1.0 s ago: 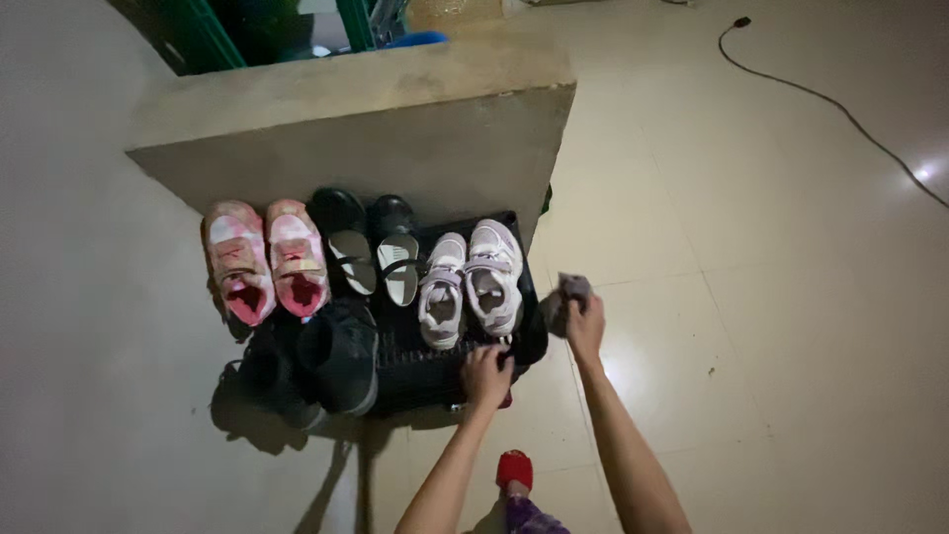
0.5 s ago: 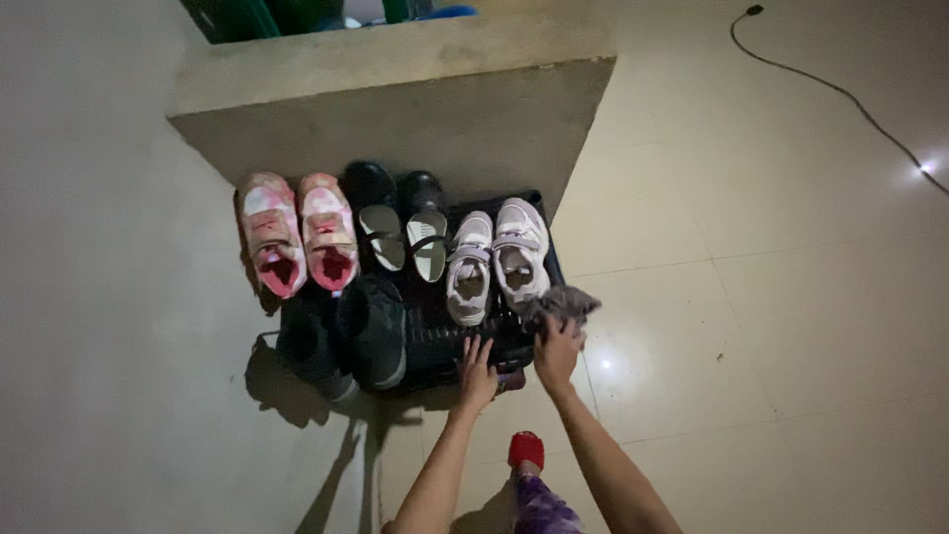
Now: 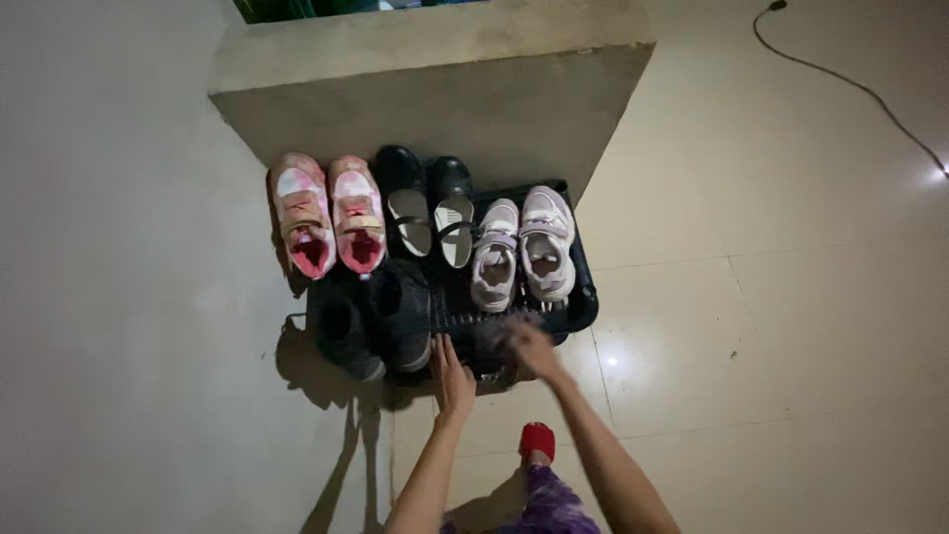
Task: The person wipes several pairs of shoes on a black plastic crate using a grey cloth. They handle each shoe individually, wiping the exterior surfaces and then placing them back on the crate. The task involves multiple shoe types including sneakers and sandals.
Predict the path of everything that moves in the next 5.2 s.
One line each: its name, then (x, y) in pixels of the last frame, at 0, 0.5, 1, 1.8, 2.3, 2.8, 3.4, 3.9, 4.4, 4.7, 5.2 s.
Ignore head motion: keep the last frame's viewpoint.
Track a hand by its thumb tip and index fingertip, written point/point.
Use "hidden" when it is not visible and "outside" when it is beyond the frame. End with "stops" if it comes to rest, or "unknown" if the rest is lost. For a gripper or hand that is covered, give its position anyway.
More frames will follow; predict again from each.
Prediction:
grey cloth: (509, 329) (514, 315) (587, 314) (481, 332) (557, 317) (518, 328) (555, 344) (607, 295) (583, 275) (581, 325) (507, 341)
left hand: (464, 366)/(443, 334) (465, 371)/(456, 332) (467, 380)/(457, 341) (479, 346)/(463, 331) (464, 314)/(466, 311) (513, 353)/(488, 318) (518, 324)/(520, 330) (572, 321)/(569, 311) (556, 321)/(535, 295) (551, 324)/(549, 312) (493, 338)/(482, 336)
right hand: (510, 336)/(507, 318) (501, 336)/(506, 319) (603, 315)/(603, 303) (492, 323)/(483, 319) (542, 328)/(558, 298) (512, 361)/(498, 336) (606, 331)/(609, 313) (619, 292)/(621, 279) (581, 282)/(586, 259) (557, 352)/(568, 323) (506, 346)/(504, 331)

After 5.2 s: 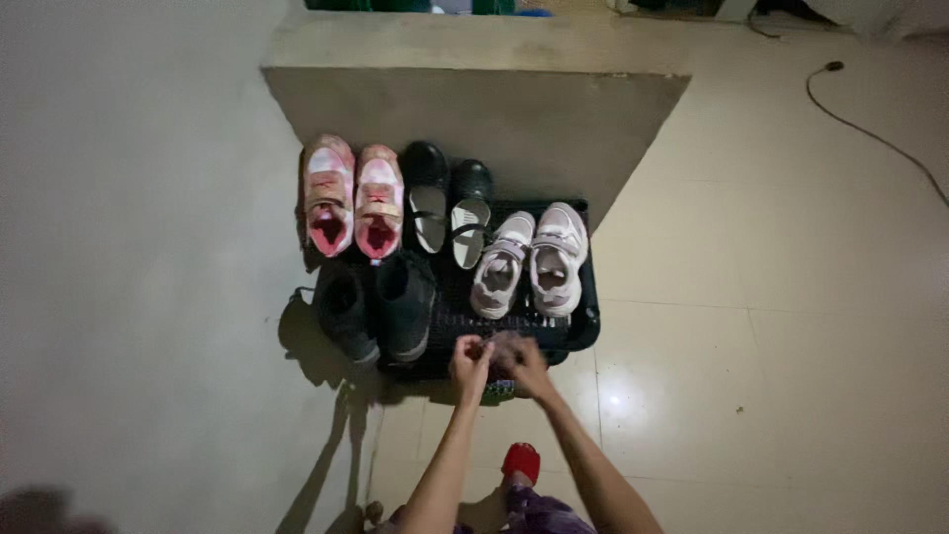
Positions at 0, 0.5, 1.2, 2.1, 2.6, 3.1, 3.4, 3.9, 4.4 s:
grey cloth: (503, 349) (507, 336) (444, 334) (576, 342) (505, 335) (520, 376) (530, 371) (447, 364) hidden
left hand: (490, 343)/(479, 340) (469, 371)/(458, 331) (446, 380)/(442, 347) (537, 361)/(532, 350) (494, 353)/(502, 356) (507, 372)/(507, 368) (521, 357)/(518, 358) (430, 338)/(420, 340) (510, 352)/(495, 350)
right hand: (501, 353)/(502, 337) (499, 352)/(512, 322) (442, 344)/(447, 314) (576, 346)/(593, 324) (498, 367)/(502, 337) (535, 363)/(536, 354) (536, 354)/(535, 332) (440, 370)/(443, 339) (517, 368)/(513, 360)

